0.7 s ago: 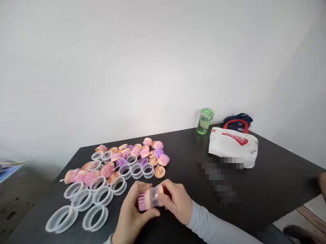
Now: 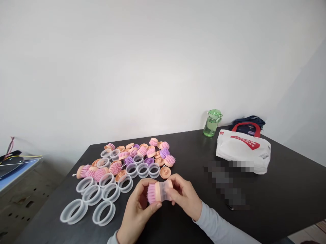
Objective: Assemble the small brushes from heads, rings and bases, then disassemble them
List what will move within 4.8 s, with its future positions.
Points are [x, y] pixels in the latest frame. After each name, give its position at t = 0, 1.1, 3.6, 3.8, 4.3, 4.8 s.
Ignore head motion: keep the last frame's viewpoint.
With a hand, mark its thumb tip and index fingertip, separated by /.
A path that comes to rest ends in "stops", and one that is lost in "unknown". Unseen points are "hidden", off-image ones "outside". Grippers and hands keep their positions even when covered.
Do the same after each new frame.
pink brush with clear ring and peach base: [160, 192] [165, 200] [196, 130] stops
pink bristle brush head: [170, 161] [170, 161] [170, 161] [167, 162] [172, 169] [165, 187]
clear plastic ring: [154, 170] [154, 170] [154, 170] [154, 170] [154, 169] [154, 182]
left hand: [160, 201]/[156, 185] [158, 207]/[167, 198] unknown
right hand: [165, 191]/[168, 189] [167, 181]/[168, 201] [178, 137]/[180, 136] [166, 156]/[171, 150] [170, 168]/[172, 161] [166, 188]/[167, 172]

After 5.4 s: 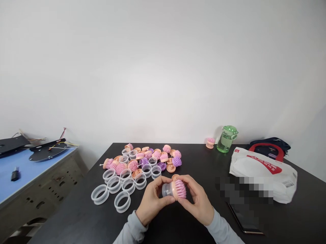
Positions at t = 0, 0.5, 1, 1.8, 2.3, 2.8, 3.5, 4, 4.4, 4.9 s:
pink bristle brush head: [179, 190] [180, 192] [178, 188] [173, 186] [166, 179] [167, 181] [162, 182] [162, 182] [162, 184] [162, 187]
clear plastic ring: [168, 190] [169, 193] [168, 190] [166, 190] [165, 189] [163, 189] [172, 185] [171, 184] [170, 185] [169, 189]
peach round brush base: [175, 178] [175, 178] [175, 178] hidden hidden [177, 180] [178, 184] [177, 184] [177, 187] [176, 191]
left hand: [178, 201]/[174, 184] [180, 204]/[175, 189] [179, 203]/[172, 185] [169, 194]/[173, 179] [170, 189]/[166, 174] [169, 189]/[164, 174] [172, 188]/[165, 176] [172, 187]/[166, 180] [173, 189]/[165, 185] [174, 188]/[170, 188]
right hand: [179, 198]/[177, 180] [177, 198]/[180, 189] [176, 198]/[178, 176] [176, 188]/[176, 178] [166, 193]/[166, 171] [175, 186]/[175, 170] [179, 193]/[174, 175] [175, 195]/[175, 175] [178, 191]/[174, 178] [182, 193]/[172, 192]

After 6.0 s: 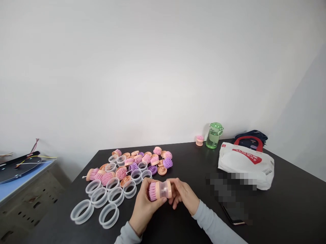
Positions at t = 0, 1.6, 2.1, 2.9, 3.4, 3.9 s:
pink bristle brush head: [154, 191] [187, 150] [193, 138] stops
clear plastic ring: [164, 190] [181, 157] [186, 151] [193, 143] stops
peach round brush base: [169, 189] [181, 160] [186, 154] [193, 145] stops
purple bristle brush head: [168, 163] [168, 163] [168, 163] [168, 162] [176, 165] [170, 185]
clear plastic ring: [147, 176] [147, 176] [147, 176] [147, 176] [151, 180] [160, 192]
right hand: [174, 179]/[165, 187] [178, 159]/[180, 150] [193, 139]/[196, 138] [166, 163]/[171, 160] [173, 166]/[176, 162] [169, 192]/[169, 177]

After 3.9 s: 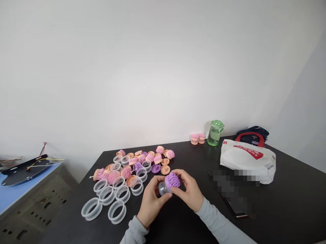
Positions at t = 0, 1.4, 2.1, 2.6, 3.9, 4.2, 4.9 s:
purple bristle brush head: [173, 181] [171, 198] [173, 185] [174, 189] [148, 184] [154, 186] [156, 189]
clear plastic ring: [164, 188] [162, 198] [164, 187] [168, 187] [159, 182] [164, 187] [166, 188]
purple round brush base: [156, 169] [156, 169] [156, 169] [156, 169] [169, 202] [172, 192] [171, 188]
left hand: [173, 194]/[168, 181] [161, 178]/[168, 196] [168, 188]/[166, 182] [167, 195]/[175, 189] [159, 186]/[151, 174] [164, 190]/[156, 178] [168, 193]/[160, 184]
right hand: [172, 188]/[172, 174] [177, 198]/[168, 205] [171, 192]/[170, 174] [168, 177]/[173, 182] [171, 220]/[166, 196] [175, 202]/[168, 187] [174, 198]/[169, 182]

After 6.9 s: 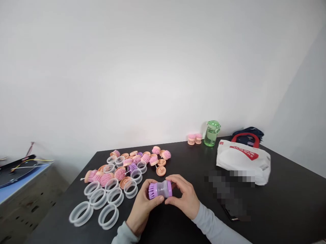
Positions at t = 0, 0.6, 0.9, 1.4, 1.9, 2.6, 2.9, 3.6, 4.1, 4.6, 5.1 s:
purple round brush base: [169, 188] [166, 188] [166, 190] [169, 191] [169, 191] [167, 194] [171, 193] [169, 192] [168, 190] [170, 191] [167, 195]
left hand: [165, 196]/[158, 186] [164, 198]/[156, 190] [159, 189]/[154, 195] [167, 205]/[158, 188] [167, 203]/[158, 186] [160, 188]/[157, 193] [168, 208]/[159, 189] [168, 207]/[157, 188] [167, 205]/[157, 187] [168, 206]/[161, 188] [163, 199]/[156, 183]
right hand: [162, 203]/[165, 180] [169, 194]/[164, 178] [169, 198]/[163, 183] [167, 193]/[168, 190] [167, 194]/[164, 186] [172, 200]/[163, 188] [168, 191]/[167, 193] [169, 194]/[166, 187] [166, 196]/[164, 186] [165, 198]/[163, 186] [166, 206]/[163, 186]

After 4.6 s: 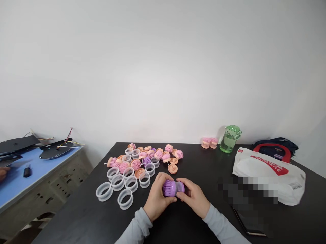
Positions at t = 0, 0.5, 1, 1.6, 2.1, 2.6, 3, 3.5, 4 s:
purple bristle brush head: [169, 188] [167, 182] [168, 183] [179, 180] [195, 151] [197, 141] stops
clear plastic ring: [177, 188] [174, 187] [175, 189] [178, 188] [193, 154] [196, 144] stops
purple round brush base: [181, 188] [178, 191] [179, 192] [178, 192] [192, 156] [195, 146] stops
clear plastic ring: [144, 180] [144, 180] [144, 180] [144, 180] [144, 180] [144, 180] [144, 180] [146, 178] [158, 183]
left hand: [179, 201]/[173, 183] [175, 193]/[168, 177] [176, 192]/[167, 173] [176, 190]/[171, 176] [172, 190]/[172, 178] [171, 197]/[175, 182] [168, 188]/[170, 177] [145, 181]/[145, 175] [155, 189]/[161, 175]
right hand: [176, 193]/[175, 182] [176, 200]/[175, 181] [175, 204]/[173, 183] [179, 191]/[178, 171] [194, 149]/[197, 146] [195, 140]/[198, 138] [190, 146]/[193, 142] [170, 173]/[173, 167] [177, 158]/[181, 152]

